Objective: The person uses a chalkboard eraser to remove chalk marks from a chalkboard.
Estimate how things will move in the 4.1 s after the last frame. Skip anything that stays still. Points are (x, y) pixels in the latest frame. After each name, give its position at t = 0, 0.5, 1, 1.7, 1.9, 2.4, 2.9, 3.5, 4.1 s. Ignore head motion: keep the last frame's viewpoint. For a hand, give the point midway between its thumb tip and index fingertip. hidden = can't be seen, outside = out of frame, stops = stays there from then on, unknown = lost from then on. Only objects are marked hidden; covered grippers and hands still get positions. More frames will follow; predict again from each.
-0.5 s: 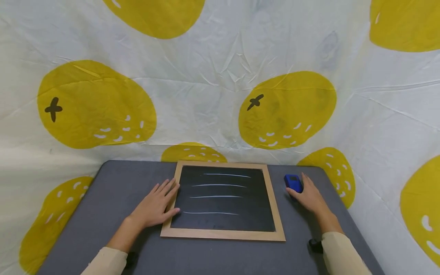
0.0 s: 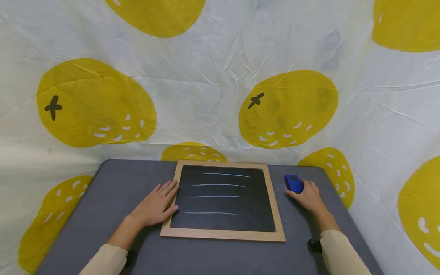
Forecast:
blue chalkboard eraser: (296, 186) (295, 186) (295, 185) (287, 179) (281, 175) (269, 172) (257, 173) (253, 174) (250, 174)
right hand: (301, 186) (300, 188) (301, 188) (294, 180) (287, 177) (275, 172) (263, 173) (259, 174) (256, 175)

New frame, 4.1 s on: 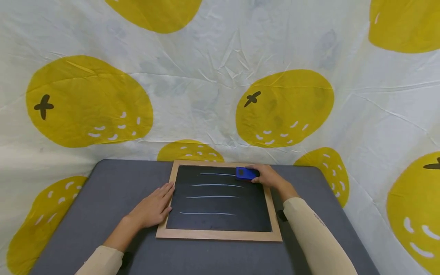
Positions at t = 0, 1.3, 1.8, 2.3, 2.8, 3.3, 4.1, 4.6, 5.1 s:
blue chalkboard eraser: (247, 173) (220, 172) (203, 171) (190, 171) (191, 171) (202, 171) (227, 172) (244, 172) (248, 172)
right hand: (253, 175) (225, 173) (208, 172) (195, 171) (196, 171) (208, 171) (232, 172) (250, 172) (255, 172)

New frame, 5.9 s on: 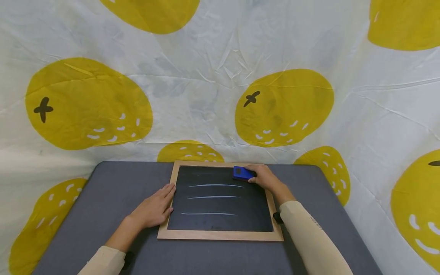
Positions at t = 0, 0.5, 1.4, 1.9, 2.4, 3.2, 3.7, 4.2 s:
blue chalkboard eraser: (245, 173) (231, 172) (199, 172) (191, 171) (189, 171) (192, 171) (204, 172) (218, 172)
right hand: (250, 174) (236, 173) (204, 173) (196, 172) (194, 172) (197, 172) (209, 172) (224, 172)

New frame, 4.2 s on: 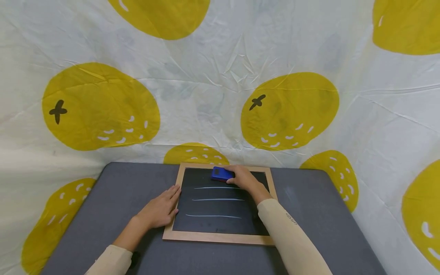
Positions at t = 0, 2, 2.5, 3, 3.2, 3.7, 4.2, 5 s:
blue chalkboard eraser: (223, 175) (253, 181) (254, 190) (255, 190) (255, 190) (243, 189) (223, 186) (198, 184)
right hand: (228, 175) (259, 183) (260, 190) (260, 191) (260, 191) (248, 189) (227, 186) (203, 184)

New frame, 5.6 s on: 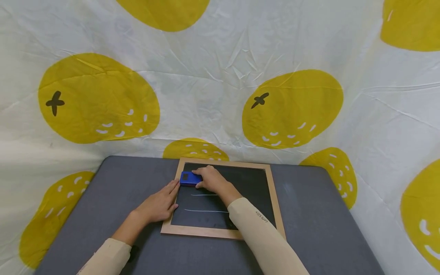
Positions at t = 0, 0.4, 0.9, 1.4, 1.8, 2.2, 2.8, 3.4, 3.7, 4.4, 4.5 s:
blue chalkboard eraser: (192, 179) (193, 179) (205, 180) (224, 180) (239, 183) (253, 185) (254, 186) (238, 182) (229, 181) (200, 178) (198, 177)
right hand: (197, 179) (199, 180) (211, 180) (230, 182) (245, 184) (259, 187) (260, 187) (243, 184) (232, 182) (206, 179) (204, 179)

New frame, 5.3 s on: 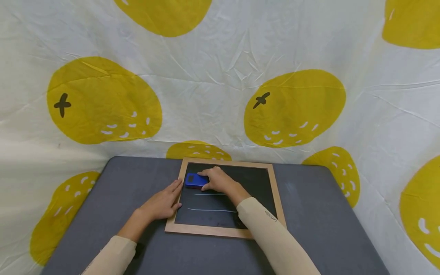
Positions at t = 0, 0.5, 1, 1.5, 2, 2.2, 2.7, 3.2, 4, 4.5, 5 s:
blue chalkboard eraser: (197, 181) (204, 184) (219, 184) (237, 185) (252, 185) (256, 186) (257, 188) (257, 196) (256, 198) (238, 194) (222, 195)
right hand: (202, 182) (209, 184) (224, 186) (243, 186) (258, 186) (262, 187) (263, 189) (263, 198) (260, 199) (243, 196) (226, 196)

